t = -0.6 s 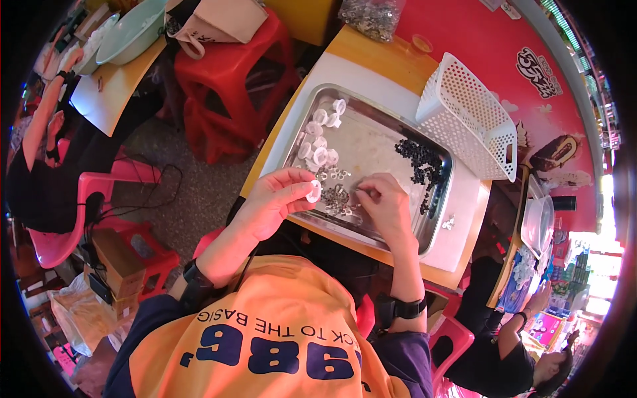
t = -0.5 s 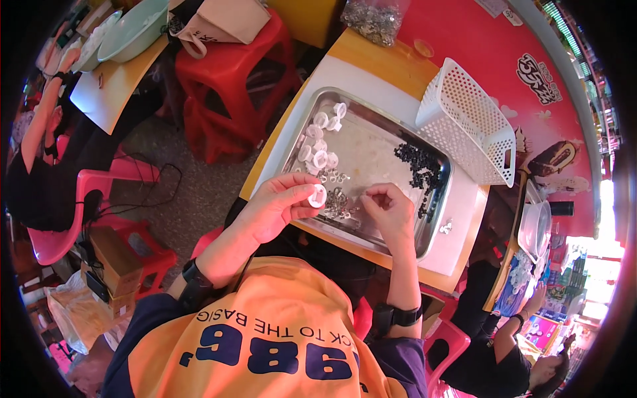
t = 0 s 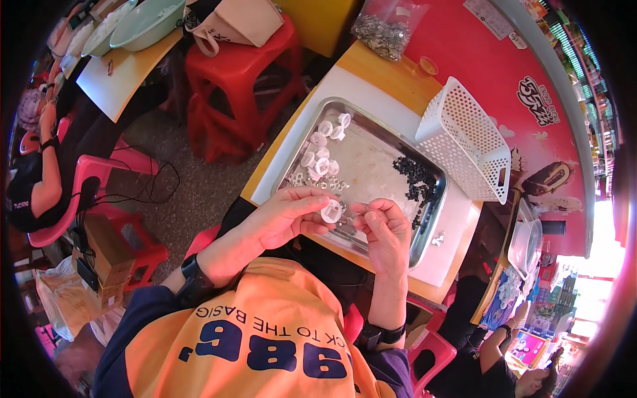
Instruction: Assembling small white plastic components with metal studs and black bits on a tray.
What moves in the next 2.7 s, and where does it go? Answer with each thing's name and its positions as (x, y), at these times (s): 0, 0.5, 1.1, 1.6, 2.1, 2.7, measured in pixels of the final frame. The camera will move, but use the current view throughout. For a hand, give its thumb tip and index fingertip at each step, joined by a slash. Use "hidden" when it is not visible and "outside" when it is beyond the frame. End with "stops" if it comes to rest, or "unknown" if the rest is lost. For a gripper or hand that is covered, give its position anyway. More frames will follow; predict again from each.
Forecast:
round white plastic component: (331, 211) (333, 215) (333, 214) (335, 216) (336, 217) (340, 221)
left hand: (322, 195)/(334, 198) (322, 201)/(335, 204) (321, 201)/(332, 204) (329, 213)/(338, 210) (333, 214)/(338, 213) (339, 217)/(344, 215)
right hand: (368, 213)/(368, 206) (344, 224)/(349, 218) (337, 228)/(339, 214) (337, 230)/(340, 218) (334, 232)/(337, 221) (342, 235)/(342, 223)

